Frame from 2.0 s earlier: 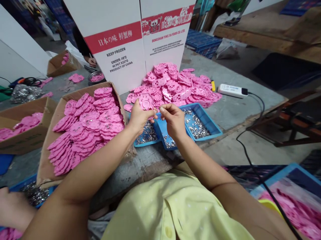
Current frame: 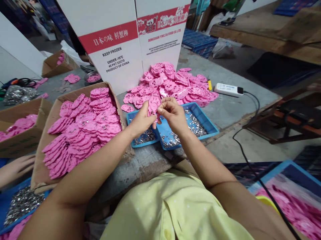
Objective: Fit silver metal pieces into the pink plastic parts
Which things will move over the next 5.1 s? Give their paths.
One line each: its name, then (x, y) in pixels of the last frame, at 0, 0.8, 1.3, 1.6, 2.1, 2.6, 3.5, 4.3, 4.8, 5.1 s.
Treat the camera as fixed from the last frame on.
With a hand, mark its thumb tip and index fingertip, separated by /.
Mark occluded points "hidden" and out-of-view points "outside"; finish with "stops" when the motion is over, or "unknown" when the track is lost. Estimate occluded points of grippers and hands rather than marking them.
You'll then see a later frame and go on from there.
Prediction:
pink plastic part: (154, 106) (155, 106) (153, 106) (152, 106) (150, 105) (146, 105) (147, 105) (153, 105) stops
small silver metal piece: hidden hidden hidden hidden hidden hidden (188, 107) (156, 110) stops
left hand: (160, 118)/(156, 108) (161, 117)/(158, 107) (159, 115)/(157, 105) (159, 112)/(154, 106) (156, 113)/(153, 106) (151, 111)/(149, 104) (152, 109)/(150, 104) (155, 107)/(158, 98) (155, 107)/(158, 99) (154, 107)/(156, 100)
right hand: (157, 109)/(159, 111) (155, 107)/(159, 112) (164, 103)/(163, 108) (186, 105)/(185, 105) (186, 123)/(183, 123) (186, 120)/(184, 119) (186, 106)/(188, 108) (156, 108)/(160, 112) stops

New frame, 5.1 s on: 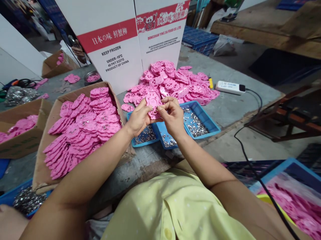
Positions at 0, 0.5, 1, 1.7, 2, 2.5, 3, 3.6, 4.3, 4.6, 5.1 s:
small silver metal piece: hidden hidden hidden hidden hidden hidden (174, 109) (156, 108) (159, 108) (157, 107) (156, 107)
left hand: (154, 106)/(157, 99) (155, 105)/(157, 98) (154, 106)/(156, 95) (160, 112)/(155, 102) (159, 113)/(155, 102) (156, 111)/(153, 103) (151, 99)/(153, 100) (155, 106)/(153, 97) (159, 114)/(152, 90) (160, 113)/(151, 88) (161, 113)/(151, 87)
right hand: (158, 107)/(161, 112) (157, 107)/(161, 111) (159, 106)/(161, 107) (186, 119)/(186, 117) (185, 121)/(185, 121) (189, 115)/(188, 114) (173, 108)/(178, 109) (155, 106)/(159, 110) stops

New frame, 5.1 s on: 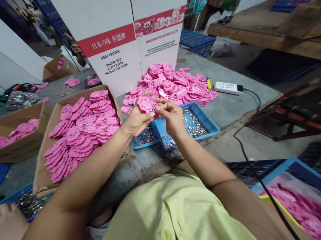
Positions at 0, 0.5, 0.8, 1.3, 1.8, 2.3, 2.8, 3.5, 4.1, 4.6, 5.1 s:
pink plastic part: (147, 105) (147, 105) (145, 106) (143, 106) (136, 101) (94, 86) (60, 114) hidden hidden hidden hidden
left hand: (159, 115)/(150, 90) (157, 115)/(149, 90) (155, 115)/(147, 93) (153, 115)/(150, 98) (140, 104)/(134, 97) (99, 90)/(93, 84) (62, 109)/(58, 111) (69, 103)/(66, 99) (148, 103)/(149, 97) (146, 114)/(148, 110) (148, 115)/(147, 99)
right hand: (155, 108)/(159, 113) (155, 108)/(159, 111) (156, 108)/(159, 113) (161, 110)/(163, 113) (150, 134)/(150, 134) (149, 138)/(149, 139) (148, 138)/(148, 140) (147, 138)/(145, 138) (176, 103)/(175, 101) (172, 106)/(175, 102) (168, 98)/(170, 97)

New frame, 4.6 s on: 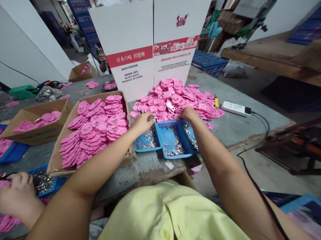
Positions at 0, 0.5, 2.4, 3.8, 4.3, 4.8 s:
pink plastic part: hidden (174, 111) (150, 118) (155, 118) (152, 117) (151, 116)
left hand: (153, 121)/(155, 117) (154, 121)/(156, 107) (153, 121)/(154, 118) (161, 126)/(157, 120) (159, 126)/(156, 121) (159, 124)/(154, 119)
right hand: (179, 117)/(182, 114) (175, 109)/(177, 108) unknown

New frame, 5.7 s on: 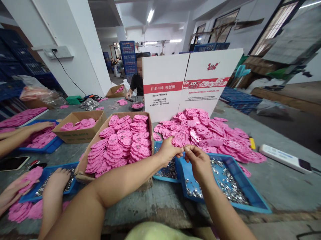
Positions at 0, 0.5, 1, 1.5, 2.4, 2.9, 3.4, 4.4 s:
pink plastic part: (180, 141) (180, 141) (187, 141) (190, 141) (191, 141) (192, 141) (189, 141) (189, 142)
small silver metal piece: (184, 149) (186, 147) (191, 146) (194, 146) (192, 146) (193, 146) hidden hidden
left hand: (185, 151)/(181, 143) (186, 149)/(182, 142) (187, 148)/(190, 138) (191, 149)/(194, 134) (191, 149)/(194, 134) (193, 150)/(196, 138) (189, 148)/(193, 137) (198, 149)/(192, 142)
right hand: (184, 146)/(185, 150) (185, 146)/(187, 148) (192, 143)/(193, 148) (195, 144)/(194, 149) (194, 144)/(193, 148) (194, 144)/(195, 148) (199, 145)/(199, 148) (203, 150)/(204, 151)

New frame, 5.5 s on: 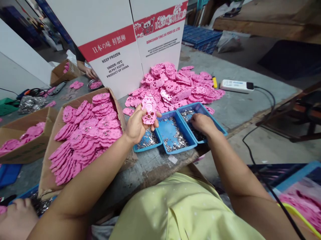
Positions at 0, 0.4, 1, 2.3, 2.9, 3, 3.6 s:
small silver metal piece: hidden hidden (163, 112) (157, 117) (157, 115) stops
left hand: (149, 109)/(150, 107) (149, 110)/(150, 108) (160, 118)/(152, 111) (161, 116)/(148, 109) (155, 120)/(154, 96) stops
right hand: (192, 120)/(191, 121) (195, 116)/(193, 116) (167, 112)/(167, 114) (157, 116)/(159, 118) (157, 112)/(162, 119) stops

